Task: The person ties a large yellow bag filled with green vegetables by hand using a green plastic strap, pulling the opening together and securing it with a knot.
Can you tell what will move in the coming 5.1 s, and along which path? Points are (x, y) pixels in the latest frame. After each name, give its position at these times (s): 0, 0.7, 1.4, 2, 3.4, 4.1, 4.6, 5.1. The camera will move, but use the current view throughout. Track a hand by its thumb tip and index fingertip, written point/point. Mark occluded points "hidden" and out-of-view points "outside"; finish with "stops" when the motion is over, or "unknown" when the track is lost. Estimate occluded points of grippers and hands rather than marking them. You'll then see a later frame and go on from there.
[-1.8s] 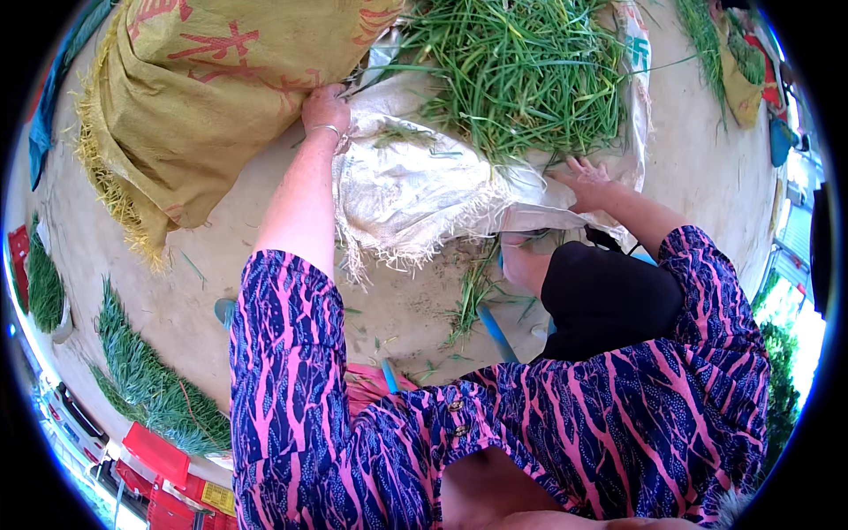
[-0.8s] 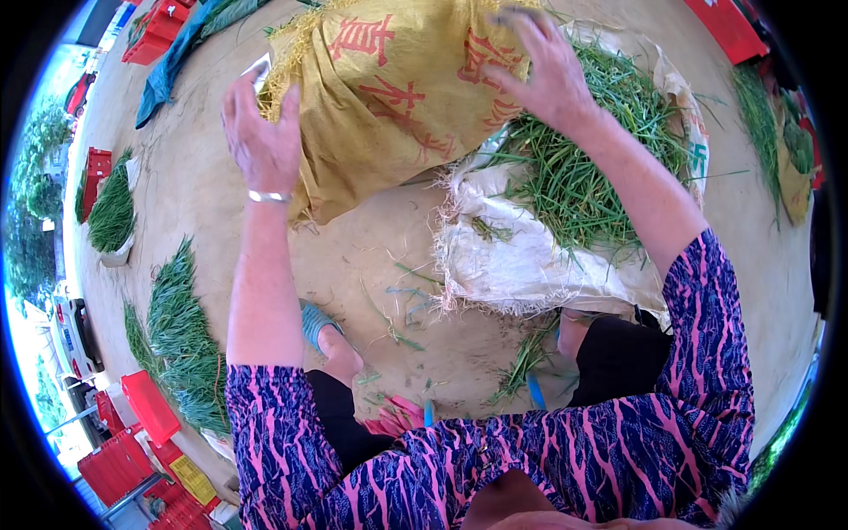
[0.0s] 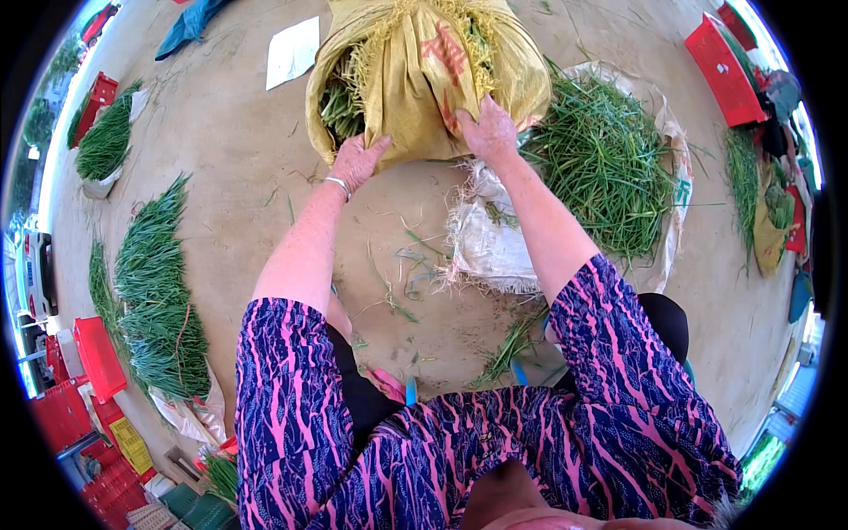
yellow woven bag of green vegetables: (424, 73) (427, 161) (445, 141) (449, 144) (402, 144) (407, 144) (421, 132) (430, 159)
green plastic strap: hidden hidden hidden hidden (384, 70) (414, 126) (435, 146) (423, 146)
left hand: (387, 140)/(384, 140) (399, 321)/(370, 304) (419, 97)/(390, 87) (380, 104)/(379, 101) (368, 177)/(386, 162) (387, 251)/(402, 250) (390, 111)/(400, 99) (415, 114)/(427, 85)
right hand: (457, 110)/(484, 96) (459, 276)/(463, 274) (464, 264)/(469, 238) (459, 96)/(452, 80) (368, 39)/(377, 40) (478, 18)/(471, 51) (519, 55)/(503, 95) (515, 49)/(510, 76)

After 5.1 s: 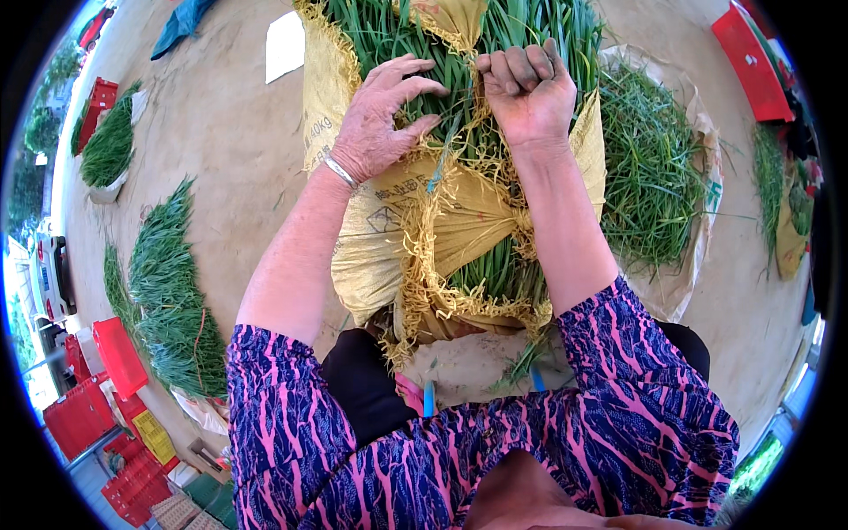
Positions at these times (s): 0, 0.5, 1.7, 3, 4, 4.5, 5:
yellow woven bag of green vegetables: (448, 179) (452, 162) (458, 152) (453, 144) stops
green plastic strap: (440, 159) (441, 146) (436, 102) (415, 52) (419, 71) stops
left hand: (429, 119)/(442, 85) (423, 181)/(420, 171) (398, 141)/(401, 131) (385, 91)/(389, 94) (408, 82)/(402, 81) stops
right hand: (550, 39)/(545, 75) (539, 34)/(536, 64) (506, 16)/(505, 38) (423, 2)/(427, 12) (429, 84)/(430, 71) (432, 57)/(422, 57) (424, 69)/(427, 71)

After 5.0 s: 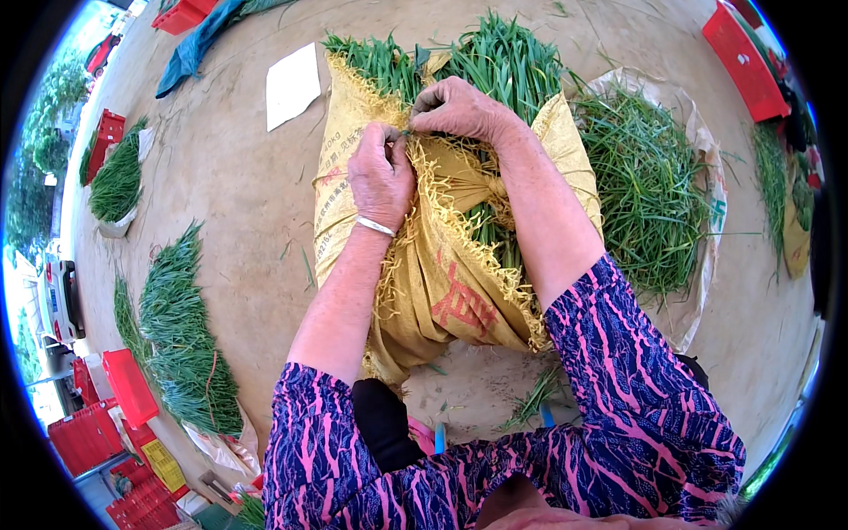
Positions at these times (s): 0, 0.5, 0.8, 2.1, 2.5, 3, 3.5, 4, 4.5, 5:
green plastic strap: (407, 130) (408, 111) (410, 122) (418, 116) (416, 117) (424, 93) (425, 101) (418, 100) (410, 114) (397, 57)
left hand: (400, 142)/(394, 141) (403, 136)/(397, 134) (403, 123)/(402, 123) (408, 130)/(403, 121) (410, 127)/(402, 120) (425, 127)/(414, 124) (416, 127)/(413, 126) (416, 128)/(409, 116) (403, 122)/(401, 113) (409, 118)/(405, 114)
right hand: (415, 127)/(419, 127) (412, 124)/(415, 125) (415, 119)/(419, 123) (430, 113)/(427, 113) (415, 113)/(417, 113) (426, 96)/(421, 91) (428, 93)/(424, 100) (423, 104)/(419, 104) (420, 105)/(418, 99) (402, 96)/(395, 85)

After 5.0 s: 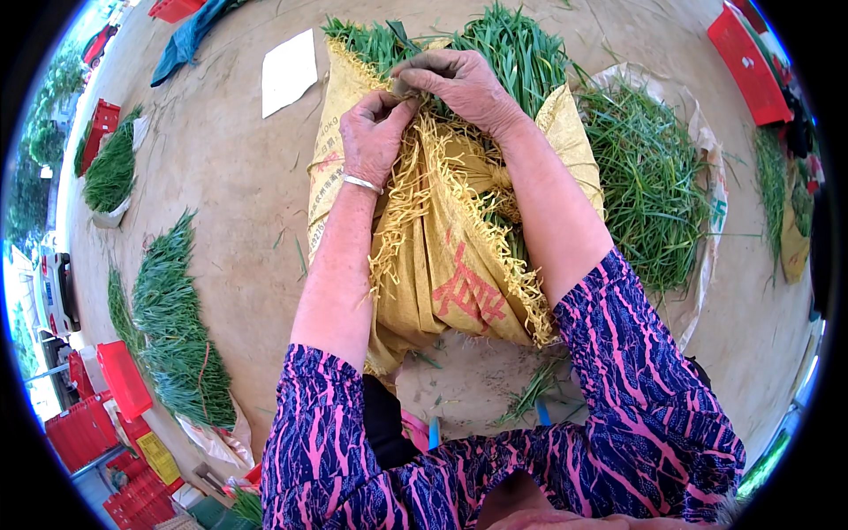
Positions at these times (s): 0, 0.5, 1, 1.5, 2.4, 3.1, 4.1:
yellow woven bag of green vegetables: (453, 183) (454, 180) (457, 187) (451, 195) (463, 224) (444, 318) (412, 307)
green plastic strap: (403, 40) (404, 104) (406, 111) (404, 99) (446, 167) (429, 324) (380, 258)
left hand: (413, 103)/(408, 99) (389, 106)/(386, 103) (389, 124)/(387, 116) (362, 173)/(355, 167) (381, 289)/(381, 274) (442, 410)/(440, 399) (391, 264)/(386, 257)
right hand: (407, 79)/(399, 68) (408, 122)/(418, 104) (409, 136)/(409, 117) (397, 127)/(408, 97) (447, 205)/(461, 190) (447, 345)/(450, 328) (409, 283)/(408, 270)

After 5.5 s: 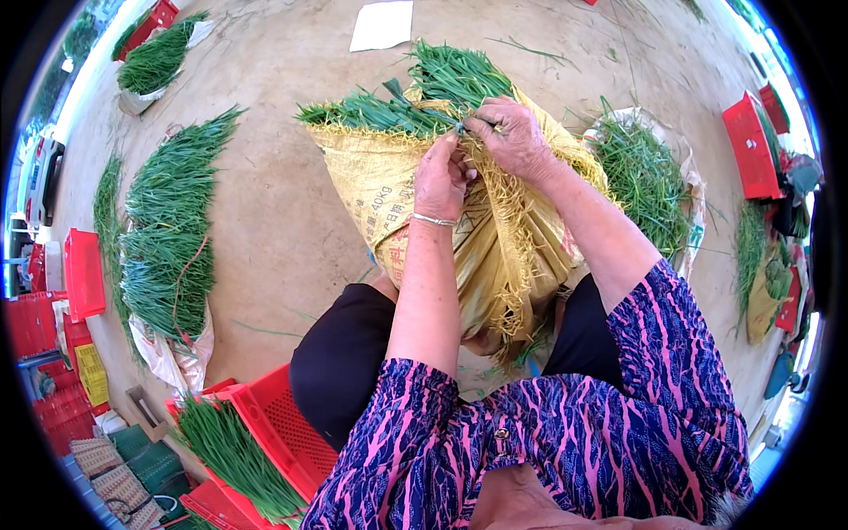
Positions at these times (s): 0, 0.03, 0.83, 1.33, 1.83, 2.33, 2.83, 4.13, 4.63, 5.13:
green plastic strap: (448, 122) (449, 121) (455, 137) (451, 140) (444, 142) (445, 144) (449, 142) (432, 148) stops
left hand: (455, 139)/(458, 130) (456, 141)/(458, 131) (451, 148)/(451, 138) (453, 153)/(450, 143) (444, 158)/(441, 149) (449, 157)/(446, 149) (455, 159)/(453, 155) (441, 170)/(436, 166) stops
right hand: (469, 125)/(475, 126) (470, 126)/(476, 126) (469, 160)/(475, 156) (467, 141)/(470, 138) (459, 149)/(458, 145) (458, 148)/(466, 144) (470, 154)/(469, 149) (442, 153)/(446, 151) (447, 158)/(435, 153) (451, 158)/(443, 155)

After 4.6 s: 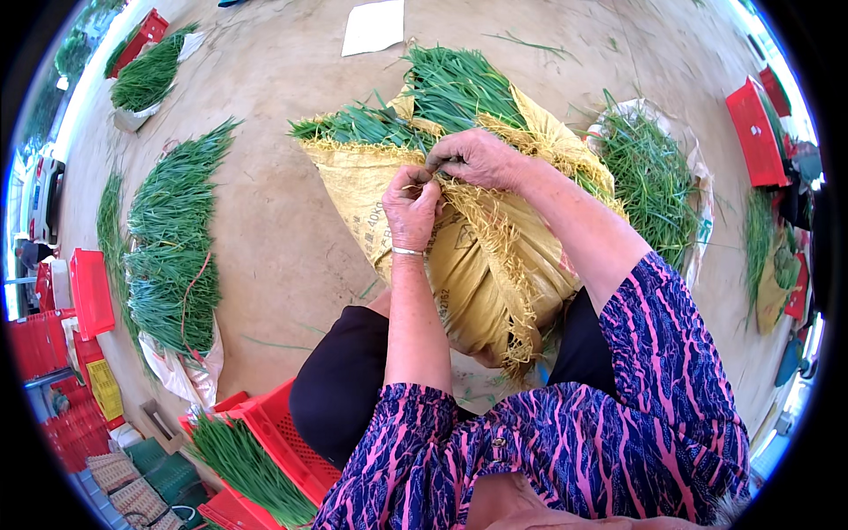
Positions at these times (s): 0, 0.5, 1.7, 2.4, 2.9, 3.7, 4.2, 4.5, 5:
green plastic strap: (433, 164) (433, 161) (428, 130) (428, 145) (436, 162) (378, 94) (362, 142) (350, 154) (359, 144)
left hand: (434, 179)/(432, 177) (437, 179)/(434, 176) (429, 171)/(430, 167) (438, 162)/(436, 159) (437, 181)/(436, 180) (414, 139)/(422, 126) (346, 124)/(344, 123) (333, 142)/(337, 143) (344, 130)/(346, 136)
right hand: (445, 168)/(433, 164) (449, 169)/(441, 166) (466, 152)/(467, 142) (458, 166)/(454, 157) (449, 180)/(453, 169) (438, 197)/(426, 187) (436, 195)/(429, 185) (426, 180)/(427, 173) (382, 142)/(386, 139)

